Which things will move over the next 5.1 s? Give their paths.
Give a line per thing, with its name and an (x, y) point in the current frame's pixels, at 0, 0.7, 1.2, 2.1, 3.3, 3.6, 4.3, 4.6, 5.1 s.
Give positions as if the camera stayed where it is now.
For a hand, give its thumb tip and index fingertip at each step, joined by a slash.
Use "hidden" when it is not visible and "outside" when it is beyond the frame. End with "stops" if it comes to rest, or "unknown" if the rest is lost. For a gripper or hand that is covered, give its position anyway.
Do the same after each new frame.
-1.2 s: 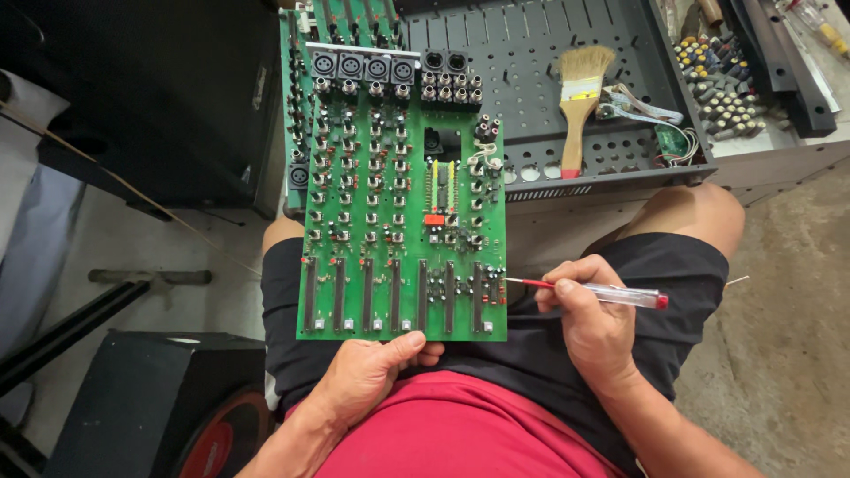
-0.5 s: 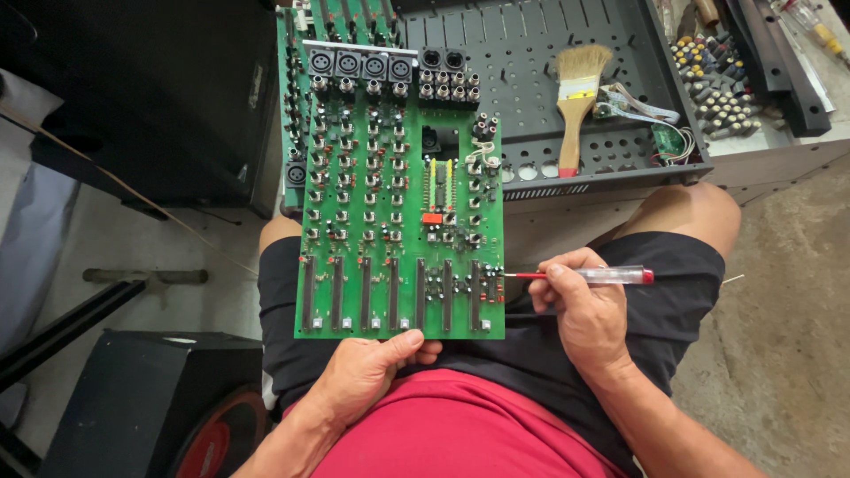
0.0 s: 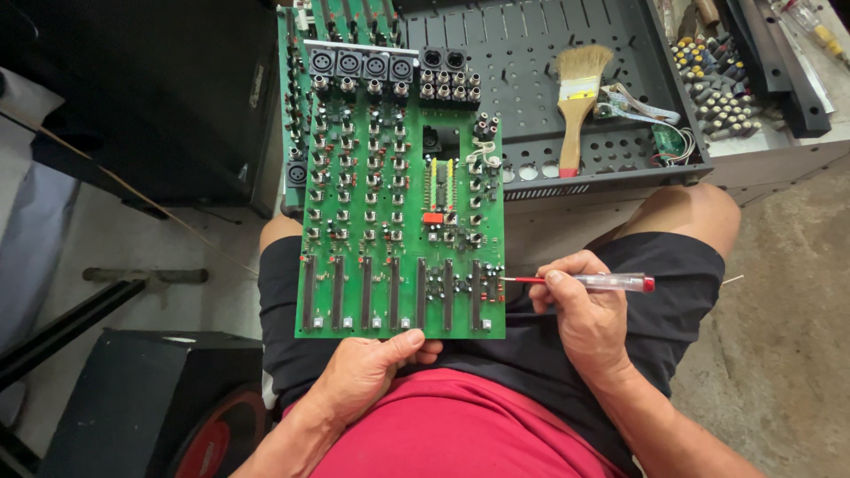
green mixer circuit board: (400, 195) (400, 195) (399, 195) (400, 196) (403, 194) (403, 194) (427, 191) (439, 188) (455, 187)
red and clear tester screwdriver: (580, 281) (590, 277) (583, 277) (577, 269) (564, 285) (589, 271) (563, 275) (464, 313) (411, 352)
left hand: (413, 334)/(429, 334) (410, 336)/(428, 336) (413, 335)/(429, 332) (411, 333)/(426, 332) (416, 333)/(432, 330) (416, 333)/(432, 332) (440, 327)/(456, 330) (451, 327)/(466, 333) (459, 338)/(471, 343)
right hand: (556, 274)/(549, 275) (570, 266)/(564, 269) (558, 270)/(553, 268) (551, 261)/(545, 266) (541, 279)/(533, 279) (580, 262)/(572, 266) (530, 262)/(548, 248) (464, 314)/(448, 286) (415, 367)/(392, 341)

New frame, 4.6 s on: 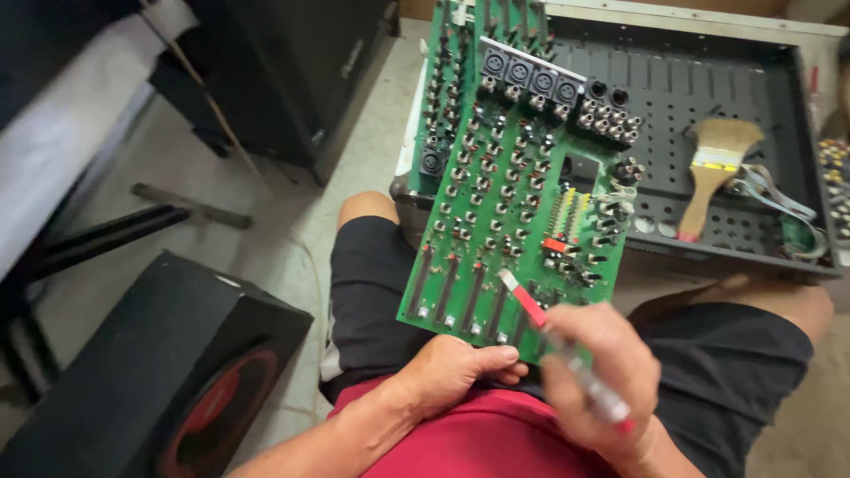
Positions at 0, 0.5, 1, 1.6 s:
red and clear tester screwdriver: (562, 348) (496, 370) (522, 386) (526, 377)
left hand: (507, 351)/(517, 361) (511, 364)/(520, 372) (496, 328)/(521, 345) (499, 337)/(519, 343)
right hand: (556, 348)/(557, 317) (489, 385)/(485, 354) (511, 374)/(511, 363) (507, 359)/(515, 347)

